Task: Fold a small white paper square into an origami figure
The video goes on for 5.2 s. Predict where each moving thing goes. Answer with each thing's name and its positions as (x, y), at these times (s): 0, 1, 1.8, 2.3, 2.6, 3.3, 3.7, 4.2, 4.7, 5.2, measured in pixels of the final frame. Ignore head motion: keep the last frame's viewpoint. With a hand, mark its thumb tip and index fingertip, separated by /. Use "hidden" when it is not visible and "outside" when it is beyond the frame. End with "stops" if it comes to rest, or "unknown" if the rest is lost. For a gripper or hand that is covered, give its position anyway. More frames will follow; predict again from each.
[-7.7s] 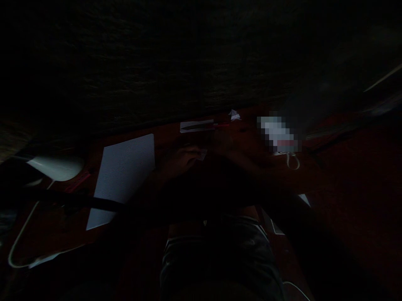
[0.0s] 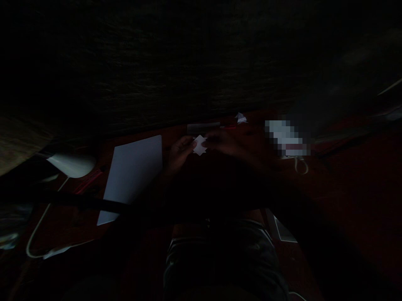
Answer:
small folded white origami paper: (200, 145) (205, 150) stops
left hand: (196, 142)/(194, 142) (198, 148)/(202, 147) (203, 154)/(204, 156) stops
right hand: (198, 145)/(203, 145) (206, 143)/(204, 144) (212, 149)/(203, 152) (207, 157)/(205, 156) (207, 155)/(203, 156) (207, 152)/(202, 154) (207, 149)/(201, 152) (207, 149)/(201, 151) (206, 149)/(201, 151) (212, 150)/(205, 154)

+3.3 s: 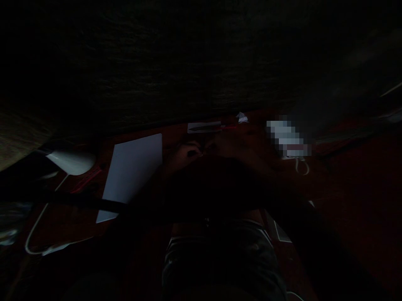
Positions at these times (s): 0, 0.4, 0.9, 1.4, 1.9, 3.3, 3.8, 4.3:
left hand: (200, 155)/(201, 157) (199, 154)/(201, 156) (199, 151)/(201, 154) (201, 153)/(201, 155) (201, 153)/(202, 155) (201, 152)/(198, 153) (200, 152)/(196, 142) (201, 151)/(196, 142)

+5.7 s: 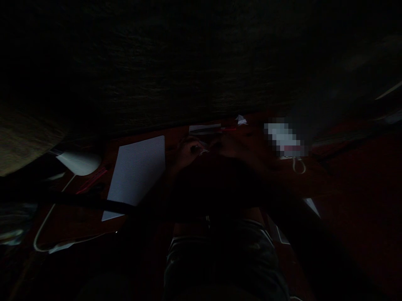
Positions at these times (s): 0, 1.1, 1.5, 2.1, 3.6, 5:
small folded white origami paper: (204, 150) (202, 146) (203, 146) (203, 145) (201, 140) (201, 140)
left hand: (201, 149)/(204, 149) (202, 151)/(198, 143) (200, 150)/(197, 146) (203, 148)/(200, 141) (203, 145)/(200, 146) (204, 147)/(202, 144)
right hand: (214, 150)/(207, 153) (207, 149)/(201, 147) (204, 152)/(201, 144) (204, 146)/(207, 146) (200, 148)/(202, 147) (202, 145)/(208, 149)

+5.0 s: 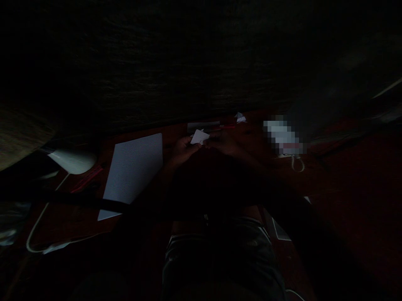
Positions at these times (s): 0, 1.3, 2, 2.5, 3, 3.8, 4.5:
small folded white origami paper: (200, 138) (200, 140) (199, 140) (208, 145) (213, 147) stops
left hand: (202, 145)/(201, 142) (203, 144)/(200, 141) (203, 143)/(199, 142) (200, 145)/(206, 143) (207, 154)/(216, 146) (208, 155)/(214, 151) (208, 155)/(214, 151)
right hand: (201, 143)/(207, 147) (202, 146)/(203, 147) (201, 144)/(205, 146) (211, 140)/(213, 144) (212, 140)/(213, 141) (216, 139)/(211, 140) (214, 143)/(210, 143)

